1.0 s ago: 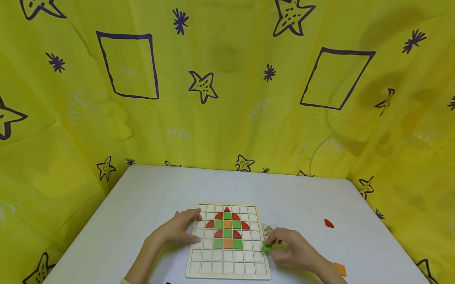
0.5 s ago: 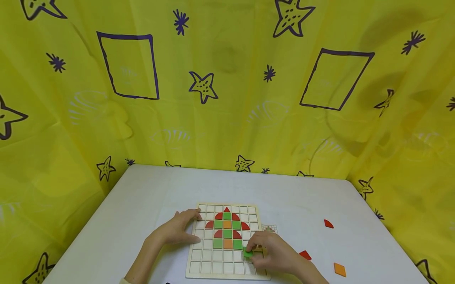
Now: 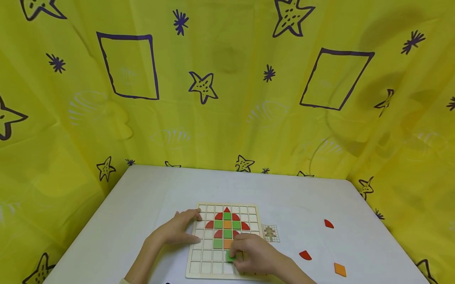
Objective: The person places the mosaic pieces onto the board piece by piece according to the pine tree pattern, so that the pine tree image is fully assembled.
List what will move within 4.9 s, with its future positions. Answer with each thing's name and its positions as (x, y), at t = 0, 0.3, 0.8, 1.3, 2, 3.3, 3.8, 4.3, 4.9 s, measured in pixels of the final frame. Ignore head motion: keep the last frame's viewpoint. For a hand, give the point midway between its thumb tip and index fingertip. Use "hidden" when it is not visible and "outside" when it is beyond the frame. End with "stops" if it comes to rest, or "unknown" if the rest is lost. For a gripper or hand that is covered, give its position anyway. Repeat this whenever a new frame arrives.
orange square mosaic tile: (340, 270) (340, 270) (340, 270) (340, 270) (340, 270) (340, 270) (340, 268) (339, 265) (321, 257)
right hand: (236, 263) (234, 261) (233, 258) (224, 262) (246, 260) (322, 259) (339, 267) (341, 268) (319, 259)

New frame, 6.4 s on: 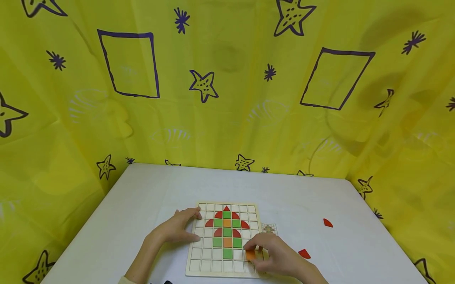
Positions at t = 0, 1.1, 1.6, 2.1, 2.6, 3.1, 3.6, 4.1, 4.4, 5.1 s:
orange square mosaic tile: (251, 256) (228, 266) stops
red quarter-circle mosaic tile: (304, 253) (304, 253) (304, 253) (304, 253) (304, 253) (304, 253) (305, 250) (307, 253) (303, 252) (275, 242)
right hand: (250, 257) (228, 269) (240, 265) (267, 256) (293, 253) (303, 258) (304, 254) (306, 254) (305, 256) (278, 245)

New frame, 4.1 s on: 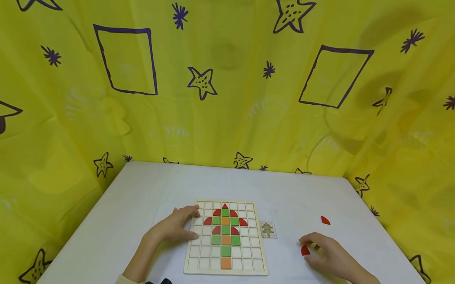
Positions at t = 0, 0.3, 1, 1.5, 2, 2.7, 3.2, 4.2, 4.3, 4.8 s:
red quarter-circle mosaic tile: (305, 250) (301, 249) (273, 240) (246, 235) (224, 237) (207, 240) stops
right hand: (304, 251) (302, 253) (276, 243) (250, 239) (227, 241) (211, 241) (222, 240) (276, 228) (281, 226) (310, 221)

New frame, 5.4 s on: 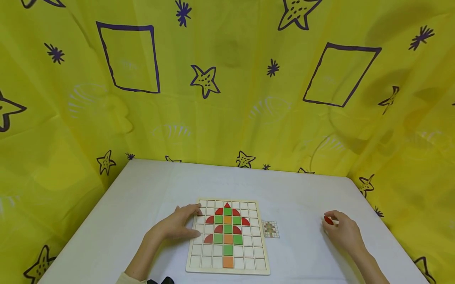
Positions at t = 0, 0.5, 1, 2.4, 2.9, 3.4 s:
red quarter-circle mosaic tile: (328, 220) (328, 221) (319, 222) (269, 231) (252, 239) (247, 240)
right hand: (328, 221) (329, 222) (319, 222) (269, 233) (252, 241) (245, 242)

